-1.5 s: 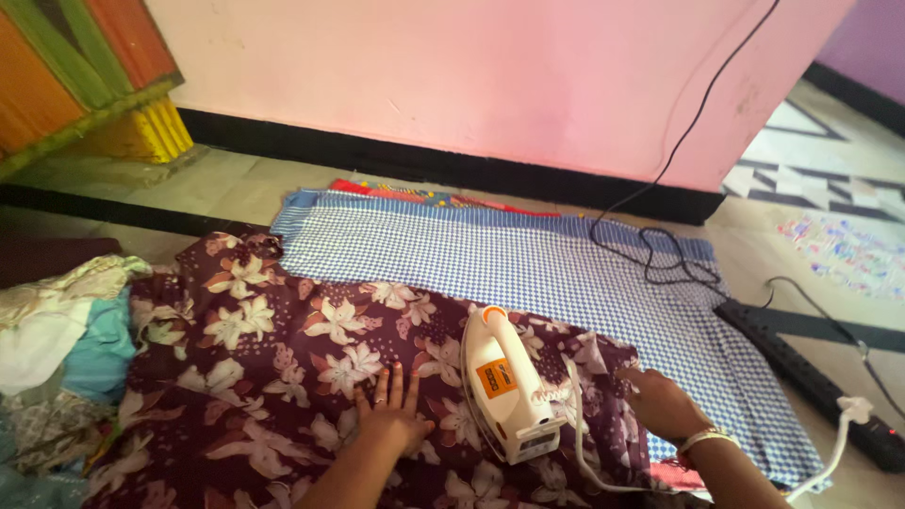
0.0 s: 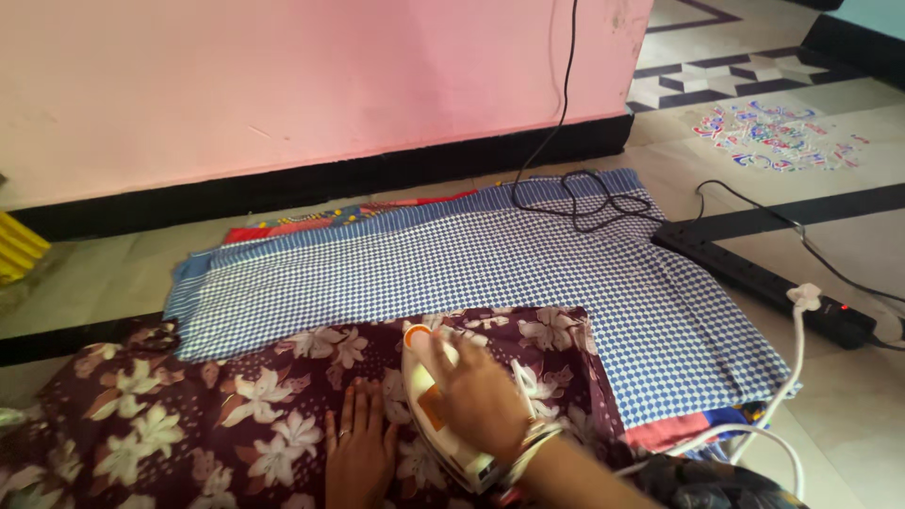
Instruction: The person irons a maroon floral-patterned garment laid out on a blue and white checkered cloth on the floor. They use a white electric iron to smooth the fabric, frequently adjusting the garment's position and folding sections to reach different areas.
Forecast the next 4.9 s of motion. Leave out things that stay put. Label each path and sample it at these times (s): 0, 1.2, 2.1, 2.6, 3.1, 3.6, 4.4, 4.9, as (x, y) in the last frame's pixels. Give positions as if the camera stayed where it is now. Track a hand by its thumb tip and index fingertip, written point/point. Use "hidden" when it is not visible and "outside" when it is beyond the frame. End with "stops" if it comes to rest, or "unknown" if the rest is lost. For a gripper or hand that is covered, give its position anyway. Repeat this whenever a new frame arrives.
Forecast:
white electric iron: (450, 406) (536, 326) (478, 318) (477, 360) (464, 404) (577, 367) (582, 364) (568, 398)
left hand: (394, 424)/(373, 384) (372, 451)/(369, 404) (358, 443)/(360, 432) (339, 448)/(343, 442) (341, 453)/(348, 445) (326, 444)/(332, 437) (325, 459)/(337, 413) (327, 489)/(336, 438)
right hand: (420, 397)/(431, 331) (540, 313)/(522, 269) (478, 295)/(476, 251) (477, 339)/(475, 281) (474, 382)/(466, 322) (588, 344)/(580, 293) (593, 344)/(582, 291) (584, 375)/(541, 333)

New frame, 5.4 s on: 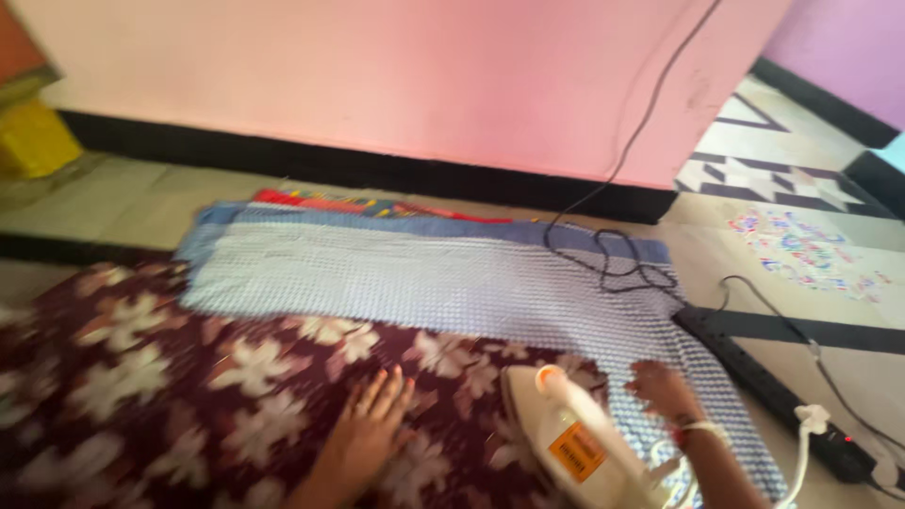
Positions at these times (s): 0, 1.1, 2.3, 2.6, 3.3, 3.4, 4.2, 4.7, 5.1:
white electric iron: (580, 441) (574, 400) (688, 379) stops
maroon floral garment: (297, 403) (297, 403) (297, 403) (288, 432) outside outside (442, 181) (368, 329) (387, 363)
left hand: (413, 434)/(408, 380) (436, 430)/(433, 384) (160, 489)/(123, 445) outside outside outside/(93, 495) outside (195, 214)/(199, 228) (303, 459)/(309, 444)
right hand: (631, 377)/(627, 365) (588, 381)/(598, 362) (564, 376)/(575, 327) (446, 437)/(433, 371) outside outside (603, 167)/(750, 51) (435, 376)/(440, 368) (521, 431)/(522, 410)

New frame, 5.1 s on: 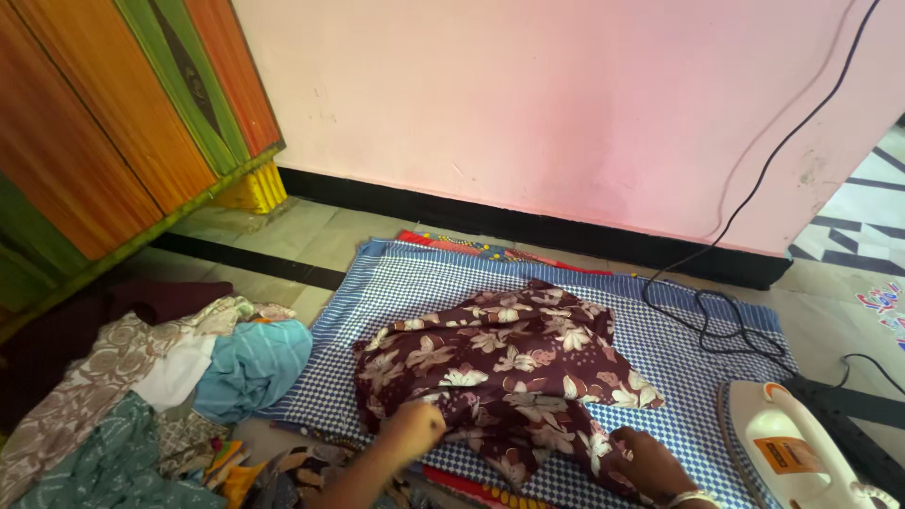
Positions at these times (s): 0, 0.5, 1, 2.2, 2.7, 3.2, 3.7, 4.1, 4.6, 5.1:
maroon floral garment: (502, 375) (502, 368) (505, 358) (496, 366) (467, 360) (534, 338) (511, 378) (514, 369) (546, 241) (554, 211)
left hand: (436, 431)/(440, 422) (415, 392)/(418, 393) (455, 336)/(458, 307) (477, 364)/(468, 345) (379, 338)/(375, 334) (370, 280)/(375, 279) (403, 388)/(404, 380) (416, 391)/(412, 389) (422, 182)/(425, 177) (434, 233)/(438, 230)
right hand: (612, 457)/(614, 440) (615, 439)/(619, 430) (629, 351)/(624, 333) (488, 382)/(486, 343) (562, 389)/(568, 365) (797, 299)/(784, 299) (621, 413)/(618, 402) (598, 408)/(592, 398) (661, 183)/(658, 180) (711, 264)/(705, 265)

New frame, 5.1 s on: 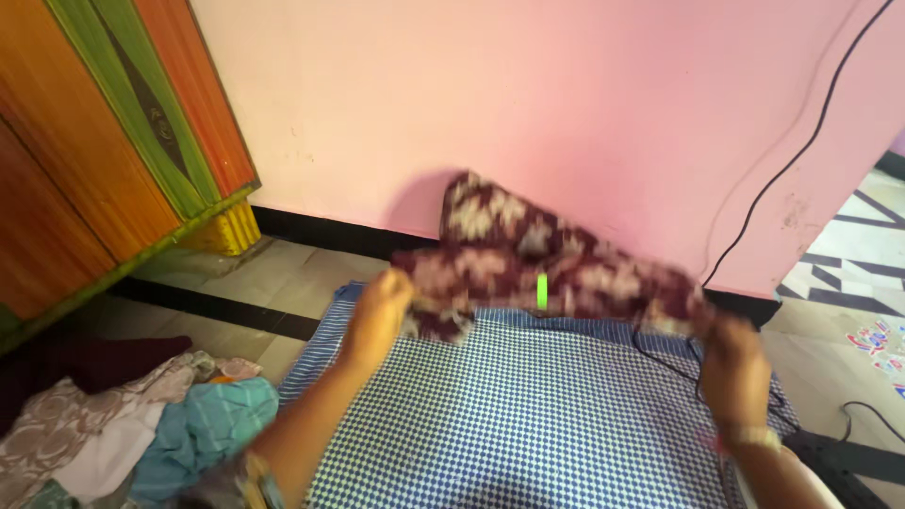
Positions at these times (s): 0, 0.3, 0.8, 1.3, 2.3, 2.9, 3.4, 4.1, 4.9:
maroon floral garment: (537, 269) (529, 360) (538, 404) (536, 398) (526, 412) (535, 419) (526, 388) (560, 399) (531, 407)
left hand: (405, 301)/(409, 297) (416, 446)/(426, 441) outside (403, 433)/(396, 436) (286, 443)/(275, 420) outside (595, 480)/(598, 462) outside outside
right hand: (712, 332)/(706, 332) (679, 468)/(666, 459) outside outside/(487, 504) outside (671, 503)/(663, 483) (640, 453)/(625, 455) (779, 400)/(812, 379) outside

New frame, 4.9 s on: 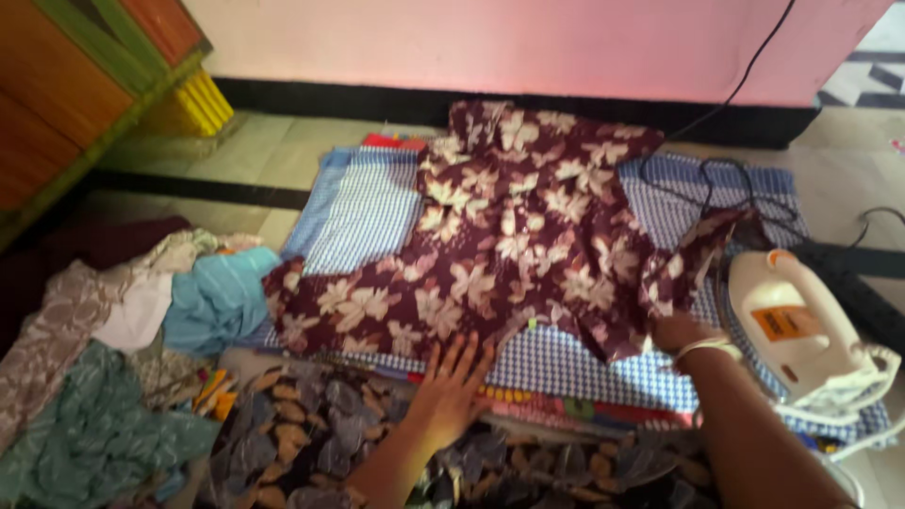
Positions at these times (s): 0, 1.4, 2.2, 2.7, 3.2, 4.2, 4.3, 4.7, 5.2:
white electric iron: (795, 332) (760, 246) (541, 309) (501, 331) (457, 289) (460, 331) (452, 336) (427, 324) (401, 273)
maroon floral garment: (516, 240) (511, 222) stops
left hand: (491, 405)/(489, 353) (486, 398)/(476, 354) (459, 391)/(466, 358) (367, 374)/(383, 364) (397, 347)/(399, 313) (369, 344)/(374, 338) (370, 340)/(375, 329) (366, 333)/(360, 298) (365, 317)/(355, 292)
right hand: (657, 327)/(662, 328) (782, 296)/(799, 287) (534, 296)/(541, 272) (490, 315)/(500, 293) (446, 259)/(469, 229) (449, 316)/(459, 278) (442, 321)/(447, 280) (415, 301)/(417, 260) (389, 246)/(406, 216)

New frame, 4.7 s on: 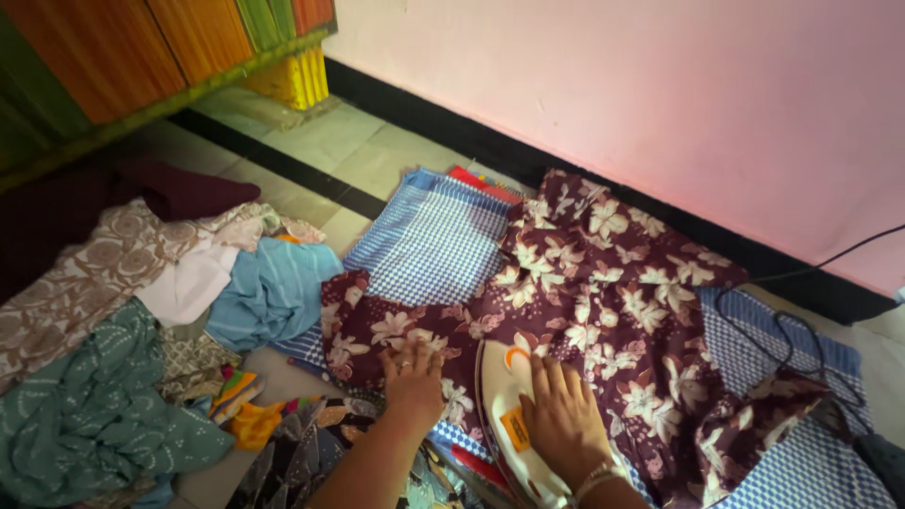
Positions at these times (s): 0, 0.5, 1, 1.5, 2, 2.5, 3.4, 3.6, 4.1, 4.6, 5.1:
white electric iron: (526, 421) (496, 344) (507, 370) (524, 412) (513, 359) (510, 321) (571, 385) (572, 362) (570, 323) (550, 429) (511, 374)
left hand: (436, 394)/(437, 351) (436, 373)/(431, 340) (433, 375)/(432, 343) (444, 397)/(455, 373) (443, 361)/(455, 329) (449, 346)/(438, 296) (465, 397)/(477, 360) (467, 382)/(471, 351) (460, 386)/(469, 347) (439, 402)/(433, 353) (444, 349)/(427, 309)
right hand: (522, 393)/(535, 347) (495, 313)/(518, 287) (518, 350)/(534, 308) (526, 397)/(555, 350) (512, 335)/(526, 297) (516, 300)/(528, 268) (587, 359)/(616, 325) (582, 335)/(608, 301) (577, 309)/(598, 265) (555, 428)/(555, 361) (509, 346)/(509, 298)

